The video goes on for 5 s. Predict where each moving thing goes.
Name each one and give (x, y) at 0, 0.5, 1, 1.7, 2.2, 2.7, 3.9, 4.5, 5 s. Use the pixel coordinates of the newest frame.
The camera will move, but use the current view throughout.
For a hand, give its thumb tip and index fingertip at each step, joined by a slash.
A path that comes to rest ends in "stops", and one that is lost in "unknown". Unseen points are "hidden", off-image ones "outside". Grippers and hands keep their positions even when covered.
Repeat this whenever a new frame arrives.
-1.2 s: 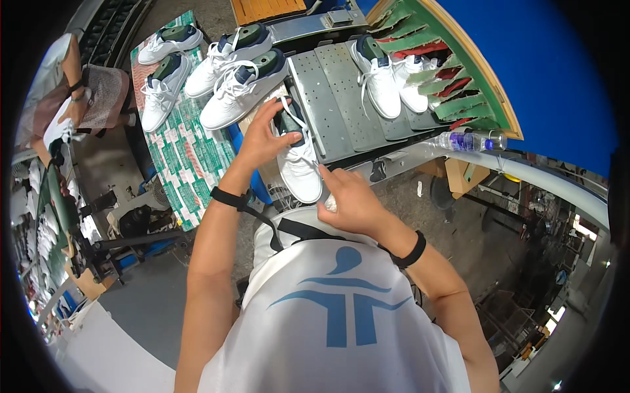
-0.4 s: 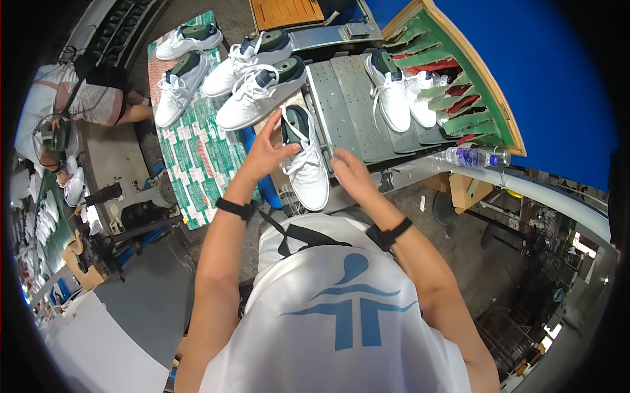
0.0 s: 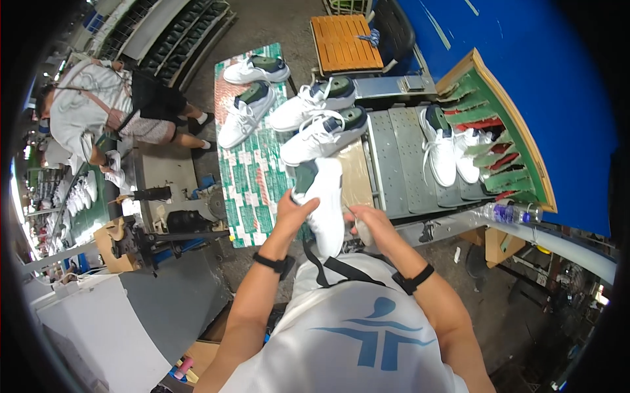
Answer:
white sneaker with navy collar: (323, 201) (252, 132) (248, 145) stops
white sneaker with navy collar: (439, 147) (439, 147) (437, 140) (354, 192) (354, 189) (356, 192) stops
left hand: (317, 201)/(307, 191) (246, 144)/(239, 127) (448, 144)/(424, 126) (356, 195)/(335, 177) (352, 175)/(349, 144) (352, 179)/(343, 137) (360, 179)/(325, 148) (361, 179)/(336, 155) (359, 181)/(341, 154)
right hand: (357, 212)/(349, 210) (377, 239)/(372, 232) (406, 252)/(402, 243) (385, 229)/(383, 218) (352, 226)/(356, 191) (357, 236)/(354, 211) (367, 224)/(372, 192) (349, 237)/(357, 205) (367, 257)/(371, 222)

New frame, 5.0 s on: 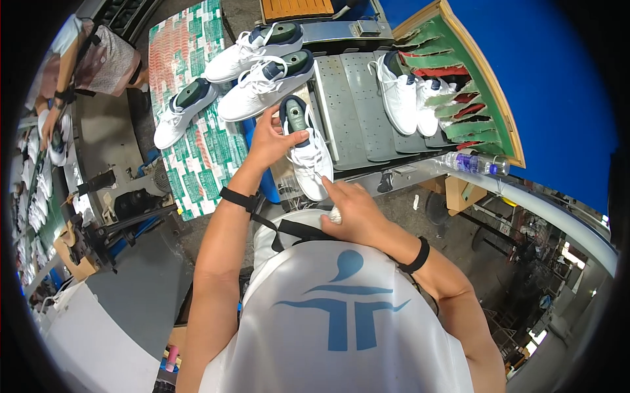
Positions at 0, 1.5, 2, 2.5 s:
white sneaker with navy collar: (307, 149) (189, 142) stops
white sneaker with navy collar: (398, 95) (386, 97) (340, 127) (312, 158)
small white cloth wad: (336, 214) (373, 206) (382, 197) (336, 197)
left hand: (309, 135)/(287, 107) (404, 112)/(372, 84) (352, 123)/(337, 104) (304, 147)/(297, 116)
right hand: (325, 218)/(326, 179) (366, 207)/(376, 184) (374, 198)/(381, 177) (323, 201)/(327, 163)

